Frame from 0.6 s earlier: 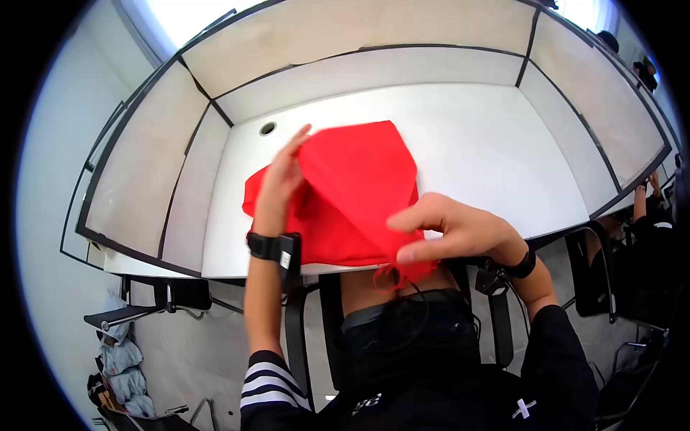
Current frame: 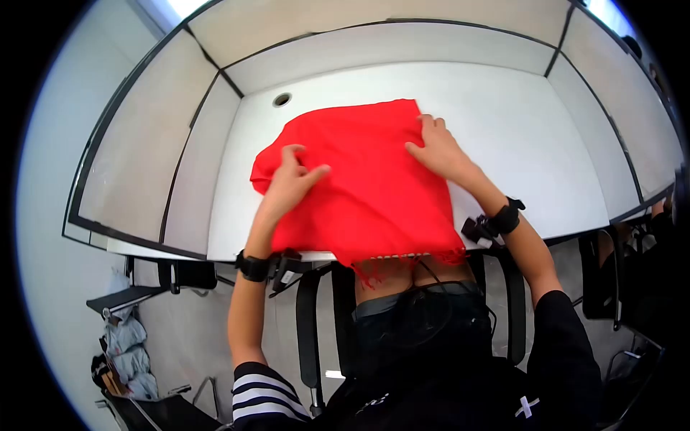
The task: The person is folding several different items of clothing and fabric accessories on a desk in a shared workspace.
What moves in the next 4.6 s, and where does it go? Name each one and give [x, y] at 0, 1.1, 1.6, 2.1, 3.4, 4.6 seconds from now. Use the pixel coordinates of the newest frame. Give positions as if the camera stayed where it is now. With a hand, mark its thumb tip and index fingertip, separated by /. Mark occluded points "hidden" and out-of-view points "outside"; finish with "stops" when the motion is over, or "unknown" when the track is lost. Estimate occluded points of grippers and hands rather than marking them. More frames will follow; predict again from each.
red fringed scarf: [361, 181] [373, 184] [436, 171] [425, 171] [519, 205] hidden
left hand: [324, 166]/[305, 146] [336, 185]/[342, 159] [353, 143]/[358, 123] [343, 160]/[344, 139] [320, 195]/[316, 171] [315, 203]/[326, 187]
right hand: [407, 143]/[421, 120] [440, 179]/[439, 160] [518, 118]/[519, 120] [492, 146]/[502, 134] [561, 219]/[556, 196] [652, 178]/[651, 171]

